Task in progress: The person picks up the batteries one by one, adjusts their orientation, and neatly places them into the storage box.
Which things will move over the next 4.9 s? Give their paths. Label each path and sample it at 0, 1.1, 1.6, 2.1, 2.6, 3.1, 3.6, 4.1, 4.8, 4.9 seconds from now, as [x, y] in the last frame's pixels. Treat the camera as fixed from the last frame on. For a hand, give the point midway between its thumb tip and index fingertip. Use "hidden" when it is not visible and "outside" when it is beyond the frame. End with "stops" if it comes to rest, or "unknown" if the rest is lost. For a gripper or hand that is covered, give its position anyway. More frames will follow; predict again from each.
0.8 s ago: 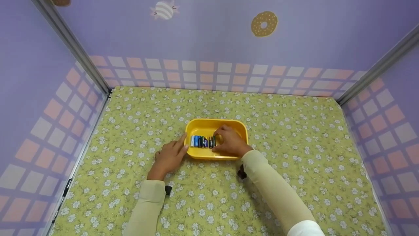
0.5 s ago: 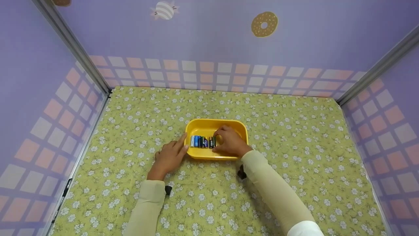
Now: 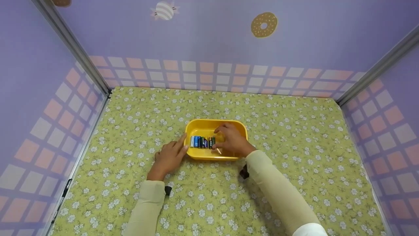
purple-blue battery with orange tip: hidden [249, 156] [249, 156] [249, 156] [249, 156] [251, 154] [252, 140] [237, 134] [219, 138] [219, 138]
right hand: [212, 137] [251, 142] [248, 150] [245, 153] [246, 153] [248, 152] [249, 139] [234, 132] [217, 136] [216, 137]

